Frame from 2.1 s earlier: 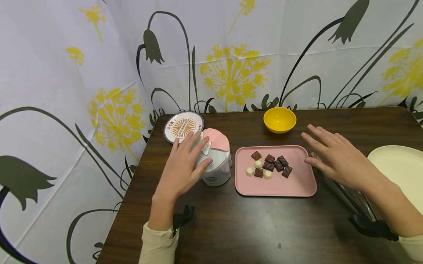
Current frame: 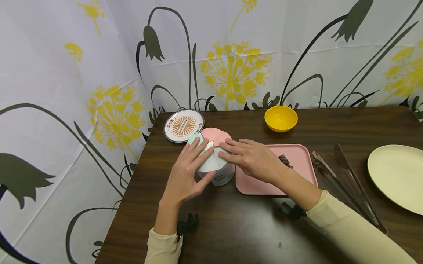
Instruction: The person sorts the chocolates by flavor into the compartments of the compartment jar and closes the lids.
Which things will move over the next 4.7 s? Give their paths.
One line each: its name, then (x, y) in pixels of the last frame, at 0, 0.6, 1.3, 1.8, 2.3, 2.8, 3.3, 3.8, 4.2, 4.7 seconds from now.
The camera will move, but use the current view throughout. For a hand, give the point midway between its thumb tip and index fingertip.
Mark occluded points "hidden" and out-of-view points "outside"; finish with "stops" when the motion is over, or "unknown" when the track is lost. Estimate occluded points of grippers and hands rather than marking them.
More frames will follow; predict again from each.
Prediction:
light blue jar lid: (211, 161) (213, 158) (212, 153) (211, 147) stops
left hand: (206, 160) (206, 157) (198, 153) (193, 148) stops
right hand: (218, 157) (219, 153) (216, 148) (218, 146) (219, 145) (219, 145) (222, 149) (251, 148) (320, 162) (348, 186)

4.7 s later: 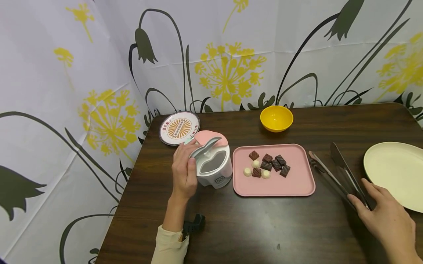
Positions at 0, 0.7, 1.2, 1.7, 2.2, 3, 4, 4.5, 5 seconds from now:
metal tongs: (343, 180) (343, 180) (344, 177) (350, 172) (342, 169) (307, 181) (309, 181) (311, 175) (296, 170)
dark chocolate piece: (285, 171) (285, 171) (285, 171) (285, 171) (285, 171) (285, 171) (288, 167) (289, 162) (272, 154)
right hand: (345, 185) (337, 183) (337, 181) (346, 178) (337, 171) (305, 185) (306, 183) (311, 180) (297, 173)

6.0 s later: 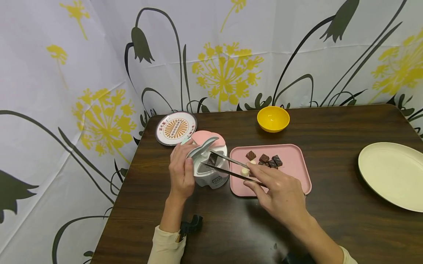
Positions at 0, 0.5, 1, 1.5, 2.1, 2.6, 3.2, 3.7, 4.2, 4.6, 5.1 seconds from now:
metal tongs: (239, 170) (239, 170) (238, 169) (244, 167) (293, 157) (300, 163) (300, 165) (301, 167) (301, 169) stops
right hand: (238, 173) (237, 172) (237, 172) (244, 169) (286, 161) (296, 168) (296, 169) stops

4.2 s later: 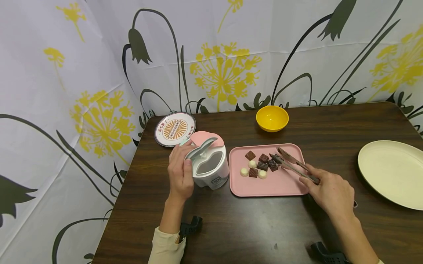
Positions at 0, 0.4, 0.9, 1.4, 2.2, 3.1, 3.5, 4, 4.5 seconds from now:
metal tongs: (300, 169) (300, 169) (301, 170) (305, 164) (250, 165) (234, 168) (232, 168) (253, 163) (295, 162)
dark chocolate piece: (278, 158) (279, 157) (279, 157) (279, 150) (224, 156) (207, 160) hidden hidden hidden
right hand: (294, 171) (294, 171) (297, 171) (299, 166) (250, 170) (233, 170) (233, 171) (252, 167) (289, 167)

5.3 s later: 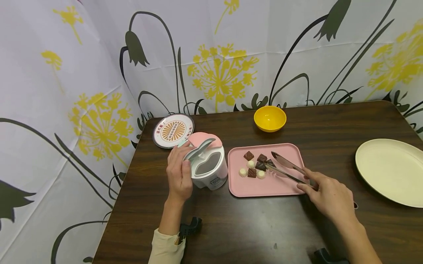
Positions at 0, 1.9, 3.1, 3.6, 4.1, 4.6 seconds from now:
metal tongs: (295, 175) (299, 165) (235, 168) (235, 169) (246, 166) (284, 163)
dark chocolate piece: (270, 164) (271, 151) (207, 159) hidden hidden hidden
right hand: (291, 176) (295, 168) (236, 171) (236, 172) (246, 169) (278, 166)

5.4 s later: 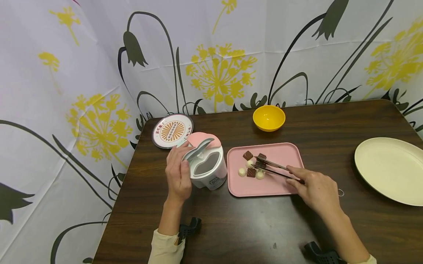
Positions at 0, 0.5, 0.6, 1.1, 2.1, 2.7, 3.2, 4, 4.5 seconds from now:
metal tongs: (282, 171) (281, 170) (281, 170) (282, 170) (269, 160) (236, 167) (231, 169) (245, 167) (277, 163)
dark chocolate piece: (260, 165) (260, 164) (260, 164) (260, 163) (244, 149) (209, 161) (206, 163) hidden hidden
right hand: (278, 173) (277, 173) (277, 173) (278, 173) (269, 165) (235, 170) (232, 170) (243, 169) (273, 168)

